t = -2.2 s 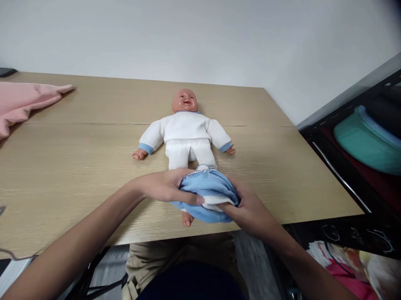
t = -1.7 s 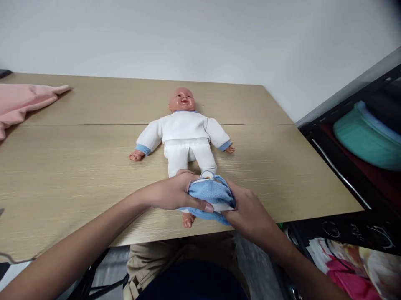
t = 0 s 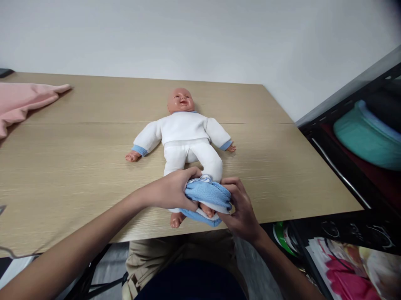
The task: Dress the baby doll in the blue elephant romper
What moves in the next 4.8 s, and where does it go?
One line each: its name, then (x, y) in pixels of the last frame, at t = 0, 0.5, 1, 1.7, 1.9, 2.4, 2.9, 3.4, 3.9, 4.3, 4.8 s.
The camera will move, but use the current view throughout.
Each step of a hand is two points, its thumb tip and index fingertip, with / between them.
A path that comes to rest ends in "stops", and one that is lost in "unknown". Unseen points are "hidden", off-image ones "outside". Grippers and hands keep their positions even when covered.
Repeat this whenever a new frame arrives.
blue elephant romper: (207, 197) (207, 190) (203, 184) (200, 182) (195, 184) (193, 184) (192, 180) (191, 177) (191, 164) (191, 169) (192, 168)
left hand: (197, 209)/(199, 188) (195, 201)/(194, 193) (206, 194)/(199, 184) (192, 177)/(187, 168) (173, 193)/(169, 176) (172, 186)/(167, 183) (164, 173)/(163, 176) (170, 170)/(167, 169) (173, 138)/(170, 144) (167, 153)/(166, 156) (164, 147)/(165, 148)
right hand: (217, 205)/(216, 194) (217, 195)/(218, 184) (219, 197)/(216, 179) (213, 167)/(215, 166) (213, 172)/(215, 165) (209, 163)/(208, 161) (208, 157)/(213, 159) (208, 152)/(210, 153) (205, 137)/(209, 143) (217, 158)/(215, 155) (216, 143)/(214, 153)

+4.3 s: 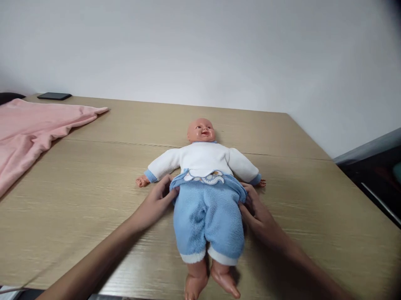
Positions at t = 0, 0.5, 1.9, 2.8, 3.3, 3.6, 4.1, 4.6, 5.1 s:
baby doll in white top: (206, 179) (205, 182) (202, 178) (195, 174) (201, 176) (197, 174) (199, 178) (198, 177) (202, 177)
blue elephant romper: (206, 208) (207, 208) (205, 197) (199, 197) (193, 196) (192, 194) (188, 194) (196, 200) (203, 201)
left hand: (182, 187)/(180, 188) (179, 179)/(180, 179) (181, 159)/(178, 167) (164, 156)/(163, 163) (163, 161)/(164, 162) (165, 165)/(165, 164) (151, 152)/(151, 156) (166, 147)/(166, 149) (179, 148)/(180, 151)
right hand: (237, 198)/(234, 193) (237, 181)/(234, 191) (226, 159)/(226, 165) (177, 133)/(173, 134) (161, 159)/(154, 158) (170, 143)/(161, 141) (177, 155)/(173, 155) (175, 146)/(177, 148) (177, 147)/(183, 149)

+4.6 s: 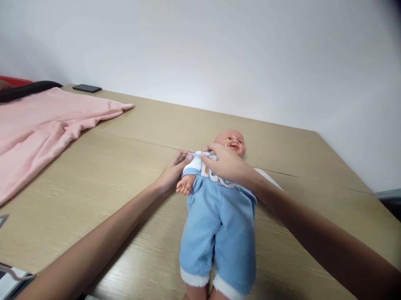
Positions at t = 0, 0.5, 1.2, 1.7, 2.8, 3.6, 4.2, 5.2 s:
baby doll in white top: (221, 192) (224, 191) (226, 191) (227, 193) (222, 193) (228, 193) stops
blue elephant romper: (219, 218) (226, 221) (228, 219) (230, 222) (225, 221) (235, 219) stops
left hand: (194, 155)/(190, 156) (205, 158)/(205, 160) (198, 177)/(194, 167) (197, 175)/(190, 168) (257, 179)/(258, 176) (265, 176)/(267, 172) (264, 176)/(257, 174) (249, 164)/(253, 163)
right hand: (202, 155)/(202, 157) (203, 156)/(208, 159) (222, 155)/(220, 152) (228, 167)/(231, 169) (297, 205)/(293, 189) (261, 192)/(260, 186) (275, 177)/(272, 182) (258, 180)/(256, 171)

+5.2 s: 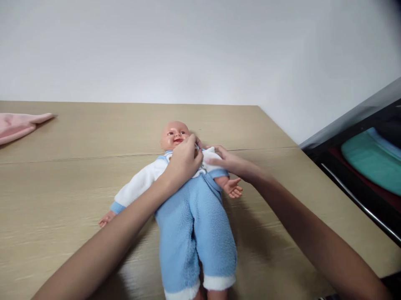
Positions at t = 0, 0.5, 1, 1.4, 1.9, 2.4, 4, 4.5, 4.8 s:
left hand: (198, 151)/(200, 149) (194, 152)/(199, 149) (195, 152)/(198, 149) (201, 150)/(202, 144) (199, 150)/(201, 144) (187, 150)/(194, 146) unknown
right hand: (207, 165)/(205, 156) (218, 172)/(212, 149) (217, 168)/(217, 154) (201, 154)/(198, 152) (200, 154)/(198, 153) (197, 149)/(193, 152) (243, 293)/(235, 248) (248, 252)/(240, 227) (250, 249)/(242, 232)

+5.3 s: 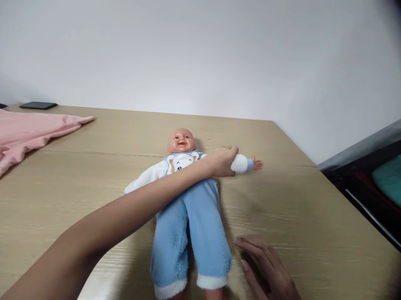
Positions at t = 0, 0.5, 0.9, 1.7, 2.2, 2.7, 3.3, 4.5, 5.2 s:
baby doll in white top: (187, 187) (200, 181) (191, 180) (171, 174) (163, 172) (165, 172) (166, 173) (164, 175) (165, 177)
blue elephant romper: (187, 213) (187, 213) (187, 213) (168, 203) (163, 205) (163, 203) (164, 204) (156, 206) (158, 207)
left hand: (232, 173)/(236, 157) (232, 117)/(221, 99) (176, 129)/(170, 121) (139, 142)/(149, 146) (154, 153)/(152, 145) (164, 150)/(166, 147) (166, 154)/(169, 155) (162, 145)/(160, 152) (160, 144)/(158, 151)
right hand: (247, 261)/(238, 246) (248, 260)/(238, 247) (247, 260)/(238, 247) (176, 161)/(181, 149) (177, 151)/(181, 154) (178, 147)/(182, 149) (171, 158)/(174, 155) (169, 159)/(182, 158) (191, 179)/(193, 181)

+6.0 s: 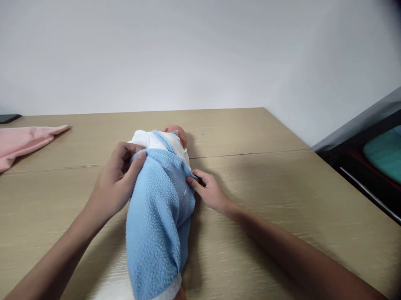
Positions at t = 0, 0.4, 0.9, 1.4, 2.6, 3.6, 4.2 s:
baby doll in white top: (162, 182) (162, 182) (162, 182) (163, 182) (165, 184) (195, 185) (208, 186)
blue elephant romper: (158, 215) (157, 215) (158, 216) (159, 216) (164, 219) (196, 219) (212, 214)
left hand: (145, 153)/(143, 157) (142, 155)/(140, 153) (144, 154)/(145, 155) (144, 155)/(146, 155) (145, 177)/(142, 152) (181, 192)/(178, 161) (187, 210)/(185, 192)
right hand: (185, 177)/(184, 179) (188, 179)/(190, 172) (186, 176)/(187, 178) (183, 176)/(184, 172) (191, 164)/(193, 163) (205, 155)/(190, 159) (234, 151)/(214, 165)

